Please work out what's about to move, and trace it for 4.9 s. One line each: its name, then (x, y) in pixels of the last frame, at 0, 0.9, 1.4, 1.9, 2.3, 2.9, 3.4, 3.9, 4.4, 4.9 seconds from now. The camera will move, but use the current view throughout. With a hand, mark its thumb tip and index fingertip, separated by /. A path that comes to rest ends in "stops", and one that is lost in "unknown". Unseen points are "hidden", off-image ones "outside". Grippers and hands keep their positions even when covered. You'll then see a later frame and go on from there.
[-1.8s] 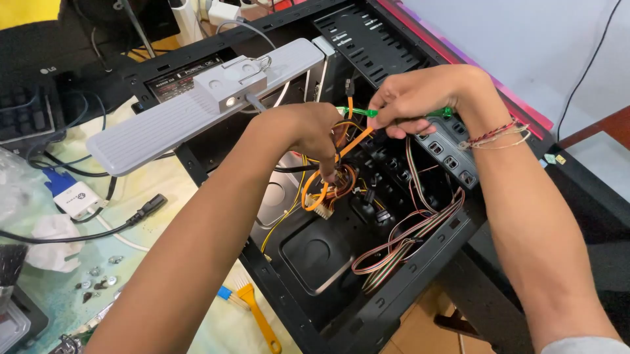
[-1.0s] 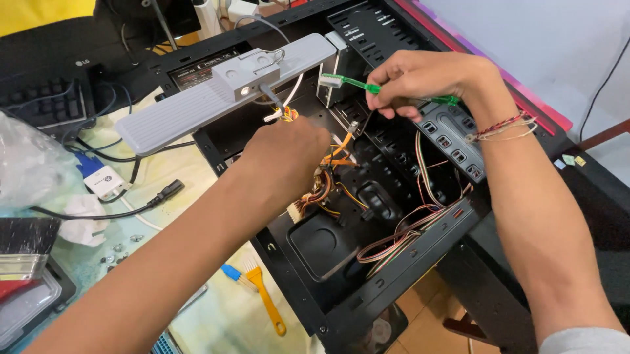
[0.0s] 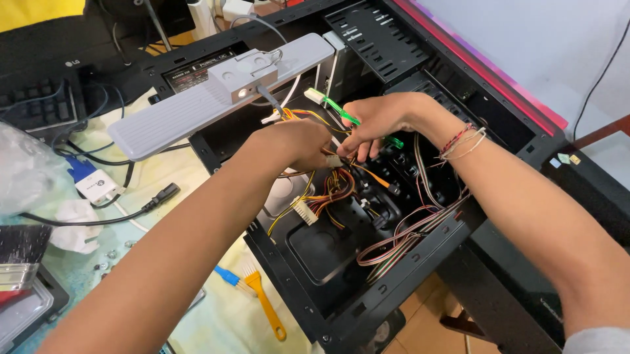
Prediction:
green toothbrush: (352, 120) (344, 129) (345, 114) (348, 117) (350, 124) (350, 115) (349, 119) (343, 128) (342, 114) (330, 117)
left hand: (325, 165)/(320, 158) (323, 172)/(318, 156) (332, 156)/(324, 154) (335, 156)/(325, 151) (335, 155)/(325, 150) (339, 158)/(319, 152) (326, 158)/(330, 155) (334, 156)/(322, 152) (323, 161)/(319, 153) (298, 164)/(340, 164)
right hand: (337, 156)/(348, 132) (343, 173)/(346, 157) (357, 146)/(348, 141) (351, 168)/(350, 150) (361, 163)/(358, 145) (367, 146)/(355, 127) (365, 151)/(358, 131) (349, 151)/(352, 158) (357, 161)/(352, 131) (350, 143)/(339, 132)

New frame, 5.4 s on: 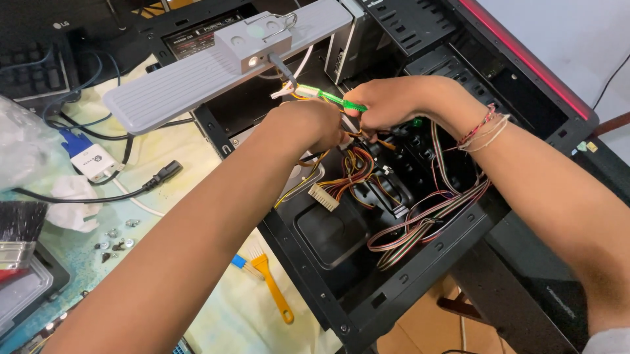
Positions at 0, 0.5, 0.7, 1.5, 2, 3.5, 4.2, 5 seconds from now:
green toothbrush: (356, 107) (352, 101) (351, 100) (369, 110) (362, 99) (367, 98) (369, 90) (416, 74)
thin black tie wire: hidden hidden hidden hidden hidden (377, 144) (366, 122) (393, 127)
bundle of multicolored power supply wires: (357, 160) (356, 160) (355, 159) (358, 160) (357, 162) (359, 160) (359, 161) (344, 171)
left hand: (337, 136)/(326, 135) (339, 139)/(322, 138) (335, 140)/(324, 137) (313, 141)/(352, 142) (315, 146)/(340, 139) (310, 139)/(352, 141) (313, 148)/(347, 149) (339, 160)/(303, 160)
right hand: (369, 128)/(362, 129) (370, 147)/(358, 123) (368, 145)/(359, 122) (369, 132)/(370, 121) (370, 156)/(373, 109) (381, 127)/(370, 107) (382, 104)/(371, 106) (420, 100)/(423, 87)

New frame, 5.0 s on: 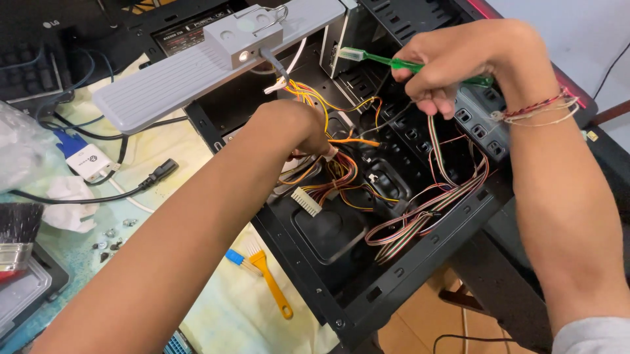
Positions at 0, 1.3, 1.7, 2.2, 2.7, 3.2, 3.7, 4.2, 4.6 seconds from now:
green toothbrush: (411, 67) (91, 258) (53, 269) (39, 287) (392, 75) (384, 89) (414, 59) (396, 78) (387, 83)
thin black tie wire: (389, 121) (196, 221) (117, 256) hidden hidden hidden hidden (122, 267) (122, 267)
bundle of multicolored power supply wires: (341, 167) (230, 186) (230, 186) (230, 186) (230, 186) (343, 168) (372, 149) stops
left hand: (336, 156)/(299, 157) (170, 239)/(134, 238) outside/(17, 327) (79, 308)/(96, 293) (314, 168)/(304, 169) (342, 155)/(353, 137) (366, 119)/(367, 118) (379, 108)/(370, 101) (375, 121)/(367, 99)
right hand: (416, 93)/(419, 80) (126, 326)/(167, 279) (101, 286)/(107, 279) (49, 311)/(103, 286) (377, 94)/(412, 120) (399, 103)/(380, 110) (389, 81)/(418, 99) (392, 120)/(378, 105) (385, 126)/(377, 111)

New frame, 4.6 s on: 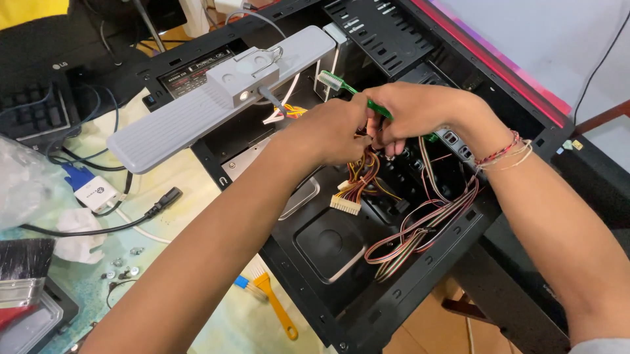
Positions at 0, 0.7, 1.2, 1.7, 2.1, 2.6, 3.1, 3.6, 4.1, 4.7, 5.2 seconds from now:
green toothbrush: (376, 107) (376, 99) (393, 74) (392, 168) (272, 348) hidden outside outside outside outside outside
black SATA cable: hidden hidden (376, 92) (381, 188) outside outside outside outside outside outside outside
bundle of multicolored power supply wires: (363, 167) (361, 166) (363, 165) (316, 245) stops
left hand: (368, 142)/(360, 121) (345, 134)/(339, 115) (348, 132)/(349, 117) (343, 176)/(359, 175) outside/(266, 325) outside outside outside outside outside outside
right hand: (377, 146)/(369, 132) (375, 132)/(372, 120) (400, 104)/(404, 88) (405, 232)/(424, 183) outside unknown

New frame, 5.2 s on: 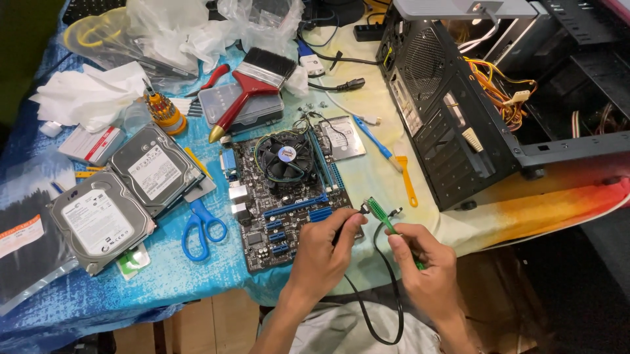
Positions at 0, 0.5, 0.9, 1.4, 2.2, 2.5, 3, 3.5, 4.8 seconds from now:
black SATA cable: (390, 342) (396, 334) (375, 340) (324, 336) (348, 348) (340, 346) (359, 317) (371, 320) (363, 331)
left hand: (361, 219)/(367, 223) (358, 221)/(365, 247) (358, 221)/(361, 249) (359, 219)/(370, 230) (353, 216)/(373, 230) (355, 219)/(371, 234) (355, 233)/(368, 239) (356, 232)/(359, 239) (333, 212)/(334, 226)

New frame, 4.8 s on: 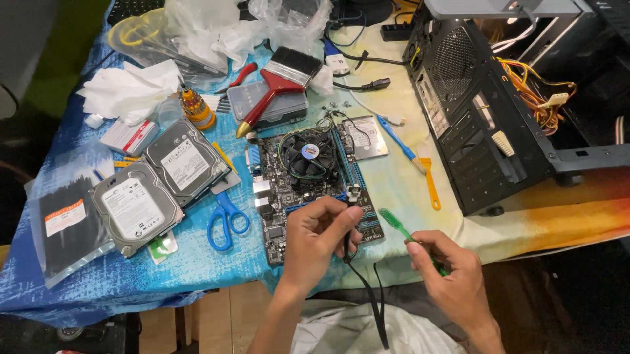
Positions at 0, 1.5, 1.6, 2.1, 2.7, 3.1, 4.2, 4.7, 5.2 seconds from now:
green toothbrush: (412, 241) (459, 275) (458, 276) (415, 247) (405, 244) (421, 235) (422, 242) (420, 240) (408, 249)
black SATA cable: (381, 329) (379, 345) (375, 344) (384, 337) (390, 334) (410, 274) (393, 325) (414, 329) (398, 332)
left hand: (355, 210)/(355, 225) (391, 228)/(392, 236) (387, 224)/(381, 223) (384, 224)/(385, 240) (382, 224)/(382, 248) (389, 222)/(394, 225) (382, 225)/(388, 232) (383, 225)/(383, 239) (373, 218)/(379, 235)
right hand: (411, 248)/(410, 248) (413, 292)/(453, 294) (413, 291)/(452, 294) (413, 254)/(420, 280) (402, 251)/(402, 265) (418, 243)/(415, 266) (422, 249)/(408, 264) (422, 245)/(402, 257) (410, 255)/(395, 263)

